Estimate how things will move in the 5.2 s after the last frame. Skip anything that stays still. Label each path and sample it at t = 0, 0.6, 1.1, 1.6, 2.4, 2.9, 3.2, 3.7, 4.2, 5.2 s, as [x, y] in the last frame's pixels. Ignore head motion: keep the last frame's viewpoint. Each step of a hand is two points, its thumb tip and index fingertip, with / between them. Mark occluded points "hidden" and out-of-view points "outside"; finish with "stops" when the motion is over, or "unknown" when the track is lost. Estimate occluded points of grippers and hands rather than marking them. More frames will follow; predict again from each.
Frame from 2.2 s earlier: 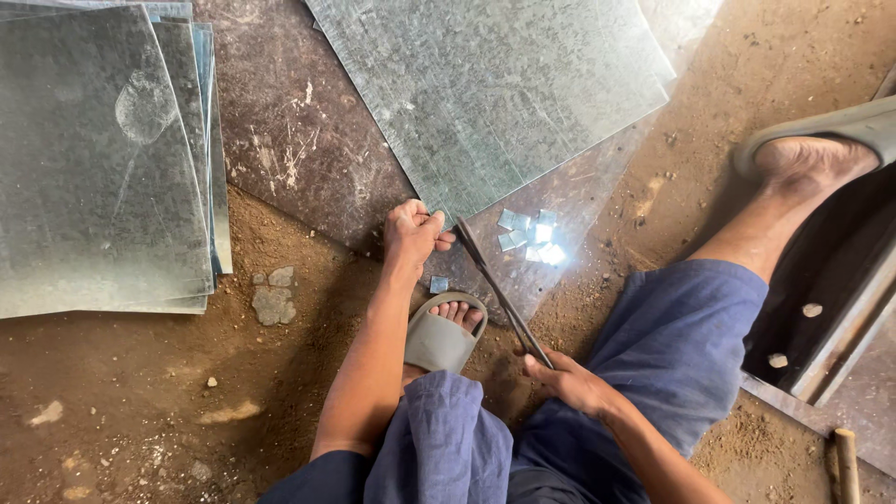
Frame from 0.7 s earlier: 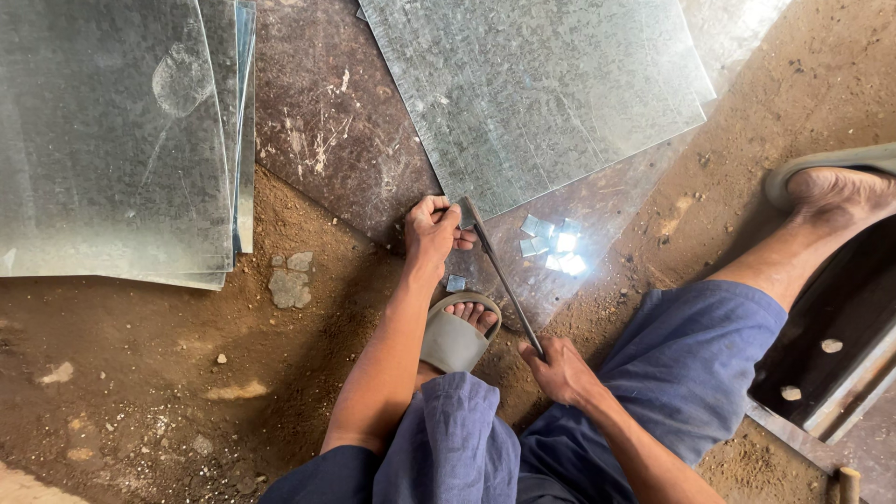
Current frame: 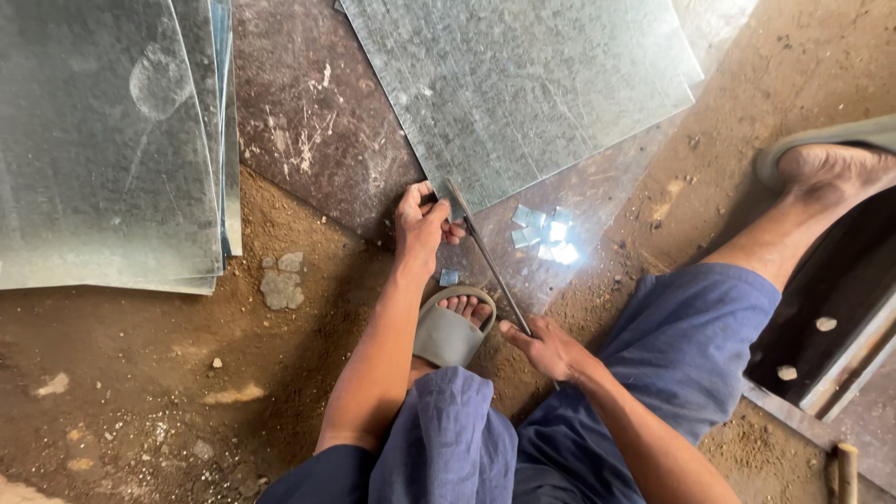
long metal tin snips: [491, 266] [517, 307] [542, 299] [539, 284] [543, 281] [546, 273] [544, 275] [550, 291] [573, 305] [510, 265]
galvanized metal sheet: [507, 35] [504, 41] [423, 69] [432, 69] [435, 74] [434, 73] [432, 82] [434, 69] [492, 28] [518, 10]
left hand: [445, 201]/[443, 190] [425, 125]/[434, 150] [487, 192]/[495, 191] [522, 204]/[525, 201] [527, 203]/[532, 205] [529, 203]/[532, 208] [525, 203]/[528, 199] [523, 205]/[529, 211] [625, 237]/[643, 225] [449, 169]/[453, 157]
right hand: [501, 325]/[512, 330] [521, 377]/[522, 389] [526, 356]/[512, 351] [518, 331]/[512, 330] [523, 320]/[526, 345] [527, 310]/[528, 332] [526, 302]/[534, 308] [542, 329]/[533, 329] [560, 339]/[536, 330] [496, 283]/[500, 298]

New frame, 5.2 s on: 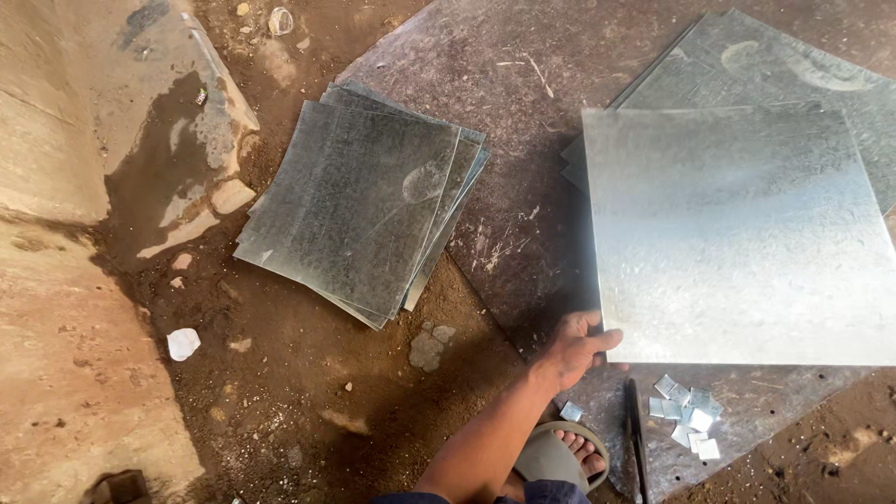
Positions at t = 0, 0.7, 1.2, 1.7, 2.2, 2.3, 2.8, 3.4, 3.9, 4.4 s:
long metal tin snips: [640, 455] [623, 468] [623, 462] [618, 458] [616, 440] [617, 442] [608, 475] outside outside outside
galvanized metal sheet: [735, 235] [699, 264] [698, 278] [697, 275] [692, 277] [694, 274] [679, 271] [630, 273] stops
left hand: [617, 335]/[624, 325] [598, 358]/[596, 366] [599, 363]/[598, 370] [598, 364]/[590, 356] [597, 368]/[593, 355] [596, 367]/[595, 352] [608, 294]/[585, 305] [664, 412]/[672, 411] [667, 415]/[672, 422] [664, 413]/[669, 420]
right hand: [618, 467]/[615, 487] outside outside outside [620, 503]/outside outside outside outside outside outside

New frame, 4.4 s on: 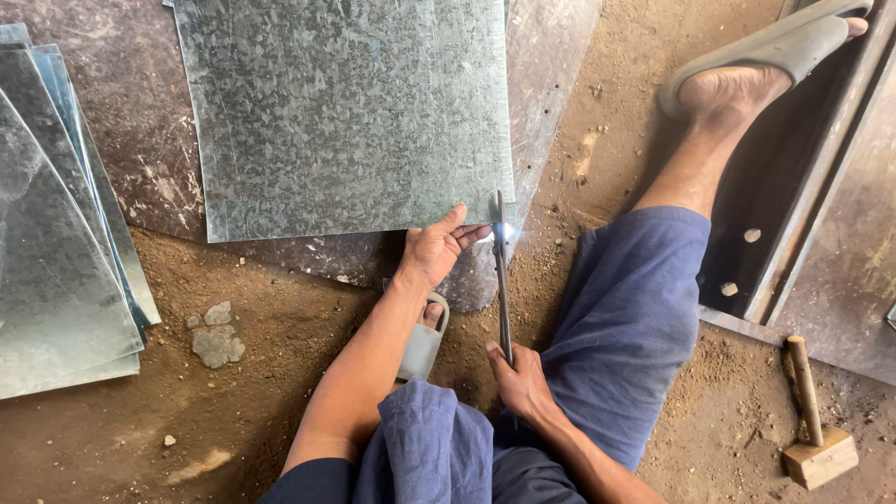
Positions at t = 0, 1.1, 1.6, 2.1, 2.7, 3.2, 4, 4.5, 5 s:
long metal tin snips: [503, 287] [523, 290] [467, 296] [469, 304] [459, 287] [456, 285] [445, 280] [468, 302] [507, 285]
galvanized metal sheet: [346, 87] [376, 54] [389, 54] [422, 49] [424, 48] [424, 49] [420, 53] [409, 53] [321, 76]
left hand: [460, 210]/[468, 212] [504, 169]/[527, 192] [289, 222]/[268, 205] [380, 221]/[370, 217] [397, 233]/[388, 230] [397, 231]/[388, 229] [385, 228]/[386, 226] [330, 149]/[349, 169] [432, 199]/[441, 197]
right hand: [488, 342]/[503, 372] [513, 350]/[492, 339] [487, 358]/[483, 345] [497, 364]/[493, 348] [486, 339]/[486, 331] [480, 340]/[505, 355] [462, 333]/[481, 344] [483, 363]/[487, 367] [500, 350]/[486, 343]

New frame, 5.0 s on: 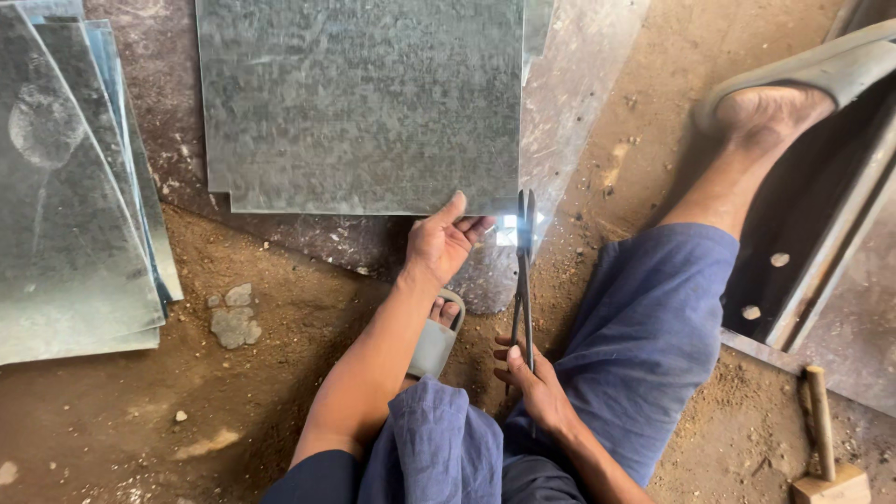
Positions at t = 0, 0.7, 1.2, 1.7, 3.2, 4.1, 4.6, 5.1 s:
long metal tin snips: [524, 287] [522, 272] [521, 267] [530, 262] [484, 275] [483, 280] [484, 275] [472, 259]
galvanized metal sheet: [361, 70] [369, 73] [365, 69] [364, 69] outside stops
galvanized metal sheet with round smudge: [49, 182] [49, 182] [49, 182] [49, 182] [49, 182] outside hidden outside
left hand: [458, 197]/[467, 196] [484, 198]/[491, 202] [485, 198]/[491, 204] [483, 202]/[490, 207] [196, 285]/[176, 280] [5, 342]/[35, 334] [132, 208]/[132, 244] [379, 160]/[376, 153]
right hand: [513, 350]/[499, 342] [511, 329]/[502, 324] [509, 323]/[506, 336] [516, 315]/[529, 328] [506, 335]/[509, 329] [504, 330]/[527, 353] [505, 330]/[513, 320] [466, 296]/[473, 290]

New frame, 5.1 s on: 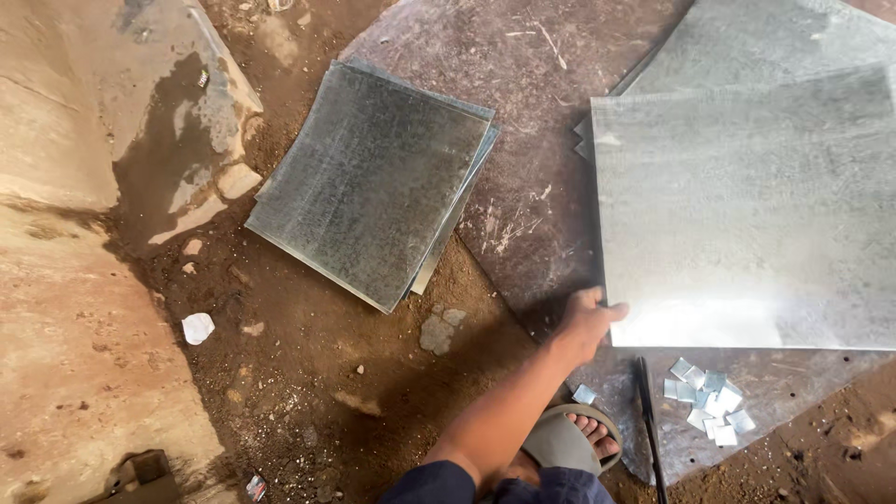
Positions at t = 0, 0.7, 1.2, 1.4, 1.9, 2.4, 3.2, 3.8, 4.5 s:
long metal tin snips: [651, 437] [642, 439] [640, 438] [641, 437] [637, 436] [639, 467] [686, 483] [688, 480] [701, 470]
galvanized metal sheet with round smudge: [756, 217] [729, 252] [730, 257] [732, 256] [732, 256] [724, 251] [634, 244] stops
left hand: [629, 304]/[628, 297] [621, 340]/[617, 348] [620, 341]/[618, 345] [620, 341]/[617, 343] [623, 341]/[615, 336] [623, 272]/[614, 298] [681, 381]/[689, 388] stops
right hand: [626, 467]/[633, 466] outside outside outside outside outside outside outside outside

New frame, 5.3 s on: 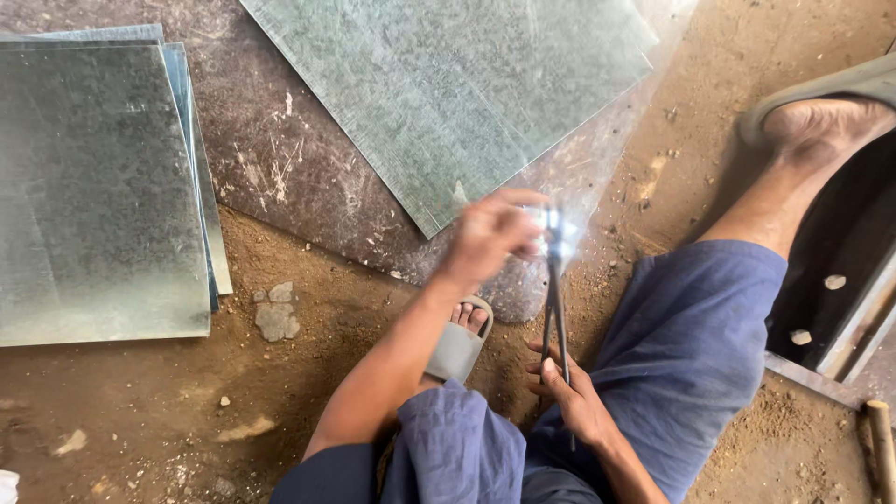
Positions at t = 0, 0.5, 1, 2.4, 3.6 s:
long metal tin snips: [554, 297] [509, 300] [503, 288] [522, 305] [551, 300]
galvanized metal sheet with round smudge: [448, 63] [459, 65] [457, 67] [456, 78] [423, 102]
left hand: [533, 217]/[544, 201] [422, 226]/[411, 216] [441, 233]/[437, 234] [416, 191]/[416, 202] [515, 220]/[526, 225]
right hand: [548, 363]/[534, 349] [532, 362]/[530, 340] [531, 338]/[532, 327] [542, 369]/[528, 366] [534, 357]/[526, 349]

